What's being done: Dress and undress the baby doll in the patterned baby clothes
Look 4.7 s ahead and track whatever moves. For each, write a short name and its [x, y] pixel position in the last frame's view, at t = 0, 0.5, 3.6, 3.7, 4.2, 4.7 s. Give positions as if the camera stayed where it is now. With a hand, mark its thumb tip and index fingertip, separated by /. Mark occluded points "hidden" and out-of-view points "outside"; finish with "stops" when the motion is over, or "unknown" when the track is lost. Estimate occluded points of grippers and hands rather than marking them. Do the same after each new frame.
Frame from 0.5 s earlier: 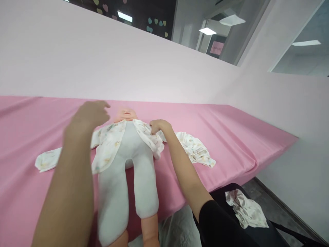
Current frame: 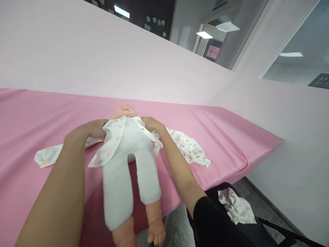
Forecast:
white patterned baby shirt: [118, 133] [119, 131] [99, 138] stops
white patterned baby pants: [190, 148] [190, 148] [211, 159] [236, 158] hidden hidden

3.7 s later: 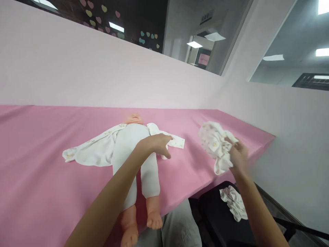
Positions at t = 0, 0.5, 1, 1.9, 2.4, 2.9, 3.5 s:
white patterned baby pants: [217, 145] [237, 169] [278, 212] [231, 198] [205, 208] [201, 190] [238, 189]
left hand: [173, 159]/[178, 140] [212, 157]/[236, 152] [286, 224]/[285, 174] [236, 176]/[232, 172] [226, 160]/[237, 176] [223, 169]/[205, 167] [248, 215]/[245, 181]
right hand: [224, 139]/[222, 136] [243, 156]/[245, 151] [274, 229]/[273, 194] [245, 173]/[243, 165] [225, 189]/[228, 180] [246, 157]/[242, 159] [265, 129]/[255, 136]

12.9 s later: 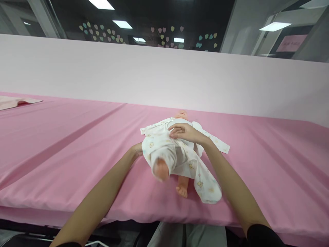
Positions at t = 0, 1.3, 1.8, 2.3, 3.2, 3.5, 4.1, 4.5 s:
white patterned baby pants: [181, 159] [174, 172] [174, 169] [173, 169] [173, 168] [173, 168] [174, 168] [171, 167]
left hand: [160, 141]/[164, 141] [175, 138]/[169, 148] [174, 158]/[177, 156] [175, 149]/[177, 144] [178, 158]/[174, 159] [177, 151]/[178, 149] [178, 151]/[182, 148] [179, 149]/[182, 146]
right hand: [173, 137]/[167, 132] [175, 164]/[169, 155] [175, 155]/[174, 151] [177, 152]/[179, 153] [179, 146]/[176, 145] [177, 157]/[174, 143] [177, 153]/[174, 150] [180, 147]/[180, 144]

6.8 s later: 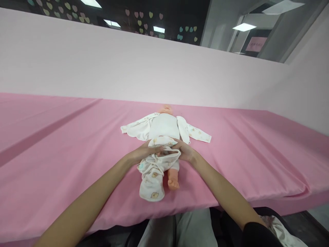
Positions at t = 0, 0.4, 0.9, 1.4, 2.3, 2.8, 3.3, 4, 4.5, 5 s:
white patterned baby pants: [157, 165] [157, 164] [158, 163] [156, 165] [155, 164] [152, 163] [149, 162] [155, 165] [154, 160] [153, 162]
left hand: [165, 149]/[163, 152] [166, 145]/[167, 139] [167, 152]/[169, 135] [164, 149]/[166, 141] [158, 145]/[159, 145] unknown
right hand: [170, 151]/[160, 138] [169, 151]/[160, 135] [171, 149]/[163, 137] [175, 142]/[171, 143] [176, 163]/[171, 156] [172, 153]/[166, 149] [174, 143]/[170, 132] [168, 144]/[165, 138] [170, 146]/[163, 143] [161, 156]/[157, 151]

